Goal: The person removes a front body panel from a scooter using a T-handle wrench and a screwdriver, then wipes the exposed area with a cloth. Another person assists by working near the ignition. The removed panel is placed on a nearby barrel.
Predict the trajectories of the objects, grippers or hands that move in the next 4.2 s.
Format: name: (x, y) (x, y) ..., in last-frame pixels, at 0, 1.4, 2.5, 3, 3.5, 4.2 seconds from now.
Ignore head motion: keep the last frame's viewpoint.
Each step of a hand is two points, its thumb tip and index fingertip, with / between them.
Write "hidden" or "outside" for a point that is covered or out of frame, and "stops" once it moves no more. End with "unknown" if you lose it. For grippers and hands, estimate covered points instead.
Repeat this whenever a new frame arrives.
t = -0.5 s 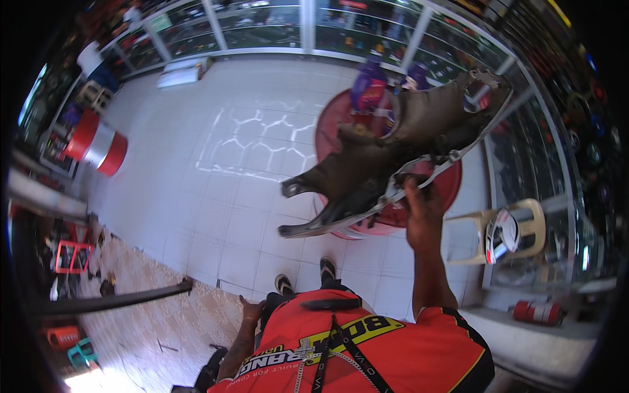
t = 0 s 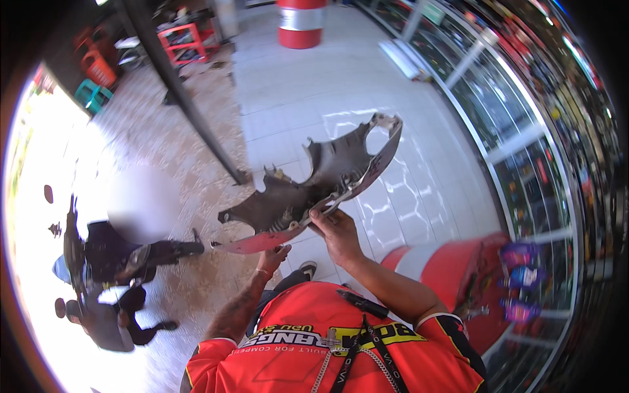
red scooter front body panel: (310, 195) (132, 218) (101, 224) (93, 235) (93, 226) (88, 222)
left hand: (290, 250)/(284, 246) (163, 231)/(159, 232) (113, 217)/(111, 227) (102, 235)/(102, 245) (101, 229)/(102, 235) (97, 218)/(97, 226)
right hand: (315, 211)/(314, 215) (134, 202)/(137, 213) (94, 213)/(102, 215) (84, 228)/(92, 231) (94, 209)/(95, 221) (85, 193)/(87, 212)

